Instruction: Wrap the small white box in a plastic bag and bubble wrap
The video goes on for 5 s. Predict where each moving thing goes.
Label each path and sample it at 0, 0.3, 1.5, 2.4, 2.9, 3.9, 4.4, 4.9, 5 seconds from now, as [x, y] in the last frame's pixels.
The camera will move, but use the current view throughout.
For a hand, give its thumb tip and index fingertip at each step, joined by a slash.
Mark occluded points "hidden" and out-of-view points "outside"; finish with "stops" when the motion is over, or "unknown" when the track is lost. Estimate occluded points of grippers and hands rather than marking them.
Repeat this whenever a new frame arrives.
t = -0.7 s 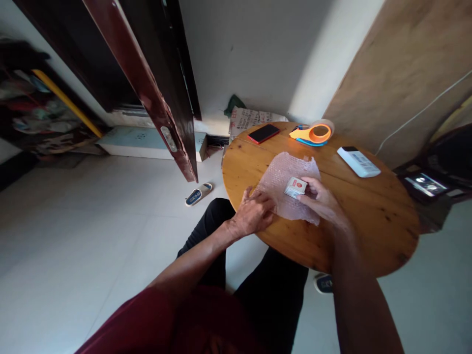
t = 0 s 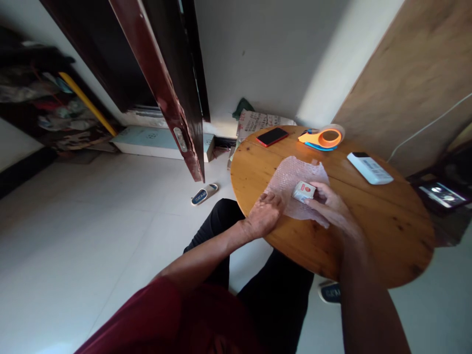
translucent bubble wrap sheet: [297, 188] [300, 188] [309, 183] [308, 182] [307, 187] [304, 187] [304, 185] [300, 185] [299, 185]
left hand: [280, 211]/[280, 211] [285, 205]/[285, 208] [301, 194]/[299, 195] [313, 185]/[302, 186] [309, 187]/[300, 187] [304, 188]/[304, 183] [306, 188]/[305, 183] [281, 183]/[285, 181] [278, 180]/[281, 177]
right hand: [305, 198]/[306, 186] [306, 199]/[306, 186] [321, 190]/[315, 183] [319, 192]/[316, 191] [317, 195]/[314, 195] [320, 196]/[319, 198] [310, 195]/[308, 195] stops

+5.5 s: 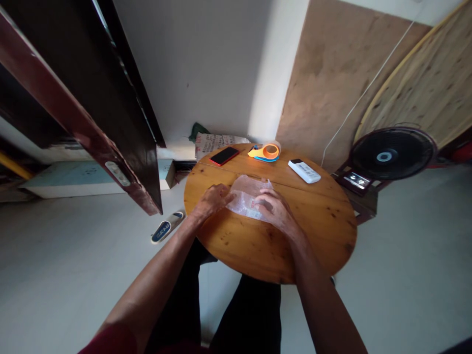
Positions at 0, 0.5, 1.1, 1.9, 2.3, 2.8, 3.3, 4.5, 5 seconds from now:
translucent bubble wrap sheet: [248, 197] [248, 196] [247, 197] [248, 197] [249, 196] [256, 196] [260, 196] [262, 199] [263, 199]
left hand: [232, 195]/[228, 193] [234, 197]/[238, 191] [231, 196]/[226, 202] [233, 199]/[232, 194] [239, 196]/[237, 198] [251, 199]/[251, 201] [255, 207]/[256, 210] [255, 211]/[260, 207] [255, 210]/[259, 207]
right hand: [259, 205]/[255, 204] [258, 205]/[256, 204] [258, 205]/[256, 205] [259, 206]/[254, 196] [260, 209]/[246, 202] [258, 207]/[253, 189] [264, 206]/[259, 187] [268, 205]/[271, 207] [271, 208]/[274, 213]

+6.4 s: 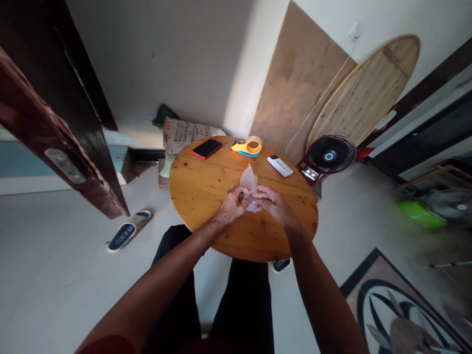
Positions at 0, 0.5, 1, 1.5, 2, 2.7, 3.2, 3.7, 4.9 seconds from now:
right hand: [259, 202]/[254, 188] [259, 197]/[252, 184] [263, 185]/[263, 188] [263, 181]/[263, 187] [260, 182]/[257, 182] [255, 189]/[253, 192] [259, 183]/[257, 183] [256, 184]/[256, 183] [251, 182]/[252, 185]

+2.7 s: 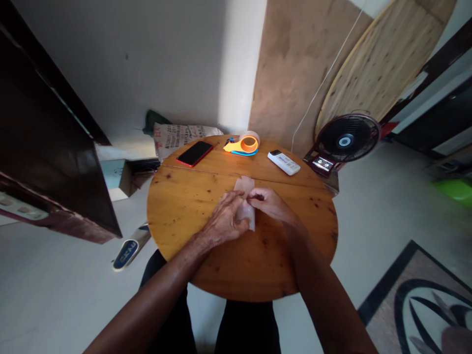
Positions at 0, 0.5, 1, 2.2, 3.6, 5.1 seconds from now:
left hand: [245, 219]/[248, 208] [244, 221]/[249, 207] [244, 222]/[250, 207] [245, 223]/[253, 208] [244, 221]/[251, 205] [241, 212]/[232, 183]
right hand: [249, 201]/[248, 204] [256, 190]/[254, 189] [253, 191]/[254, 190] [245, 190]/[248, 193] [248, 189]/[247, 185] [250, 204]/[244, 201]

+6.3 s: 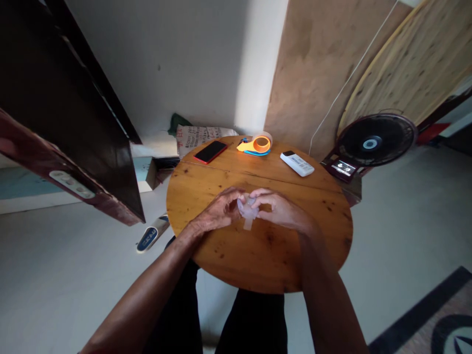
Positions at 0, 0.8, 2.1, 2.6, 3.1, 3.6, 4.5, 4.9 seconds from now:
translucent bubble wrap sheet: [249, 208] [247, 207] [245, 198] stops
left hand: [242, 212]/[247, 206] [247, 209]/[240, 202] [242, 198]/[241, 197] [243, 199]/[242, 199] [245, 201]/[244, 201] [247, 203]/[245, 201] [247, 202]/[245, 197] [247, 203]/[246, 201]
right hand: [257, 214]/[252, 213] [254, 209]/[249, 201] [250, 199]/[258, 188] [249, 200]/[248, 206] [251, 195]/[250, 200] [248, 195]/[246, 201] [248, 196]/[248, 205] [250, 193]/[250, 202]

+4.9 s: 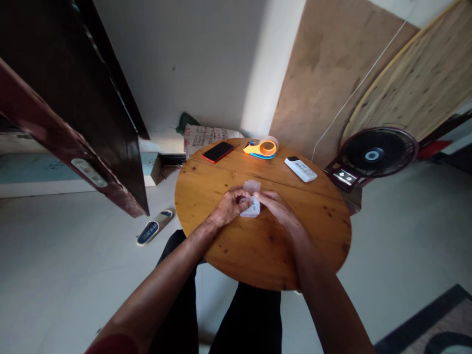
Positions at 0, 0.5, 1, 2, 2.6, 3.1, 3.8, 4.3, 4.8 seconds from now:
left hand: [252, 202]/[251, 201] [255, 203]/[251, 202] [256, 203]/[251, 202] [254, 204]/[247, 200] [252, 215]/[256, 200] [253, 204]/[254, 196] [251, 196]/[252, 191] stops
right hand: [256, 193]/[255, 202] [256, 194]/[255, 193] [255, 195]/[253, 194] [257, 205]/[251, 203] [259, 204]/[251, 201] [252, 208]/[246, 198] [252, 200]/[255, 180] [253, 202]/[249, 184] [253, 198]/[250, 188]

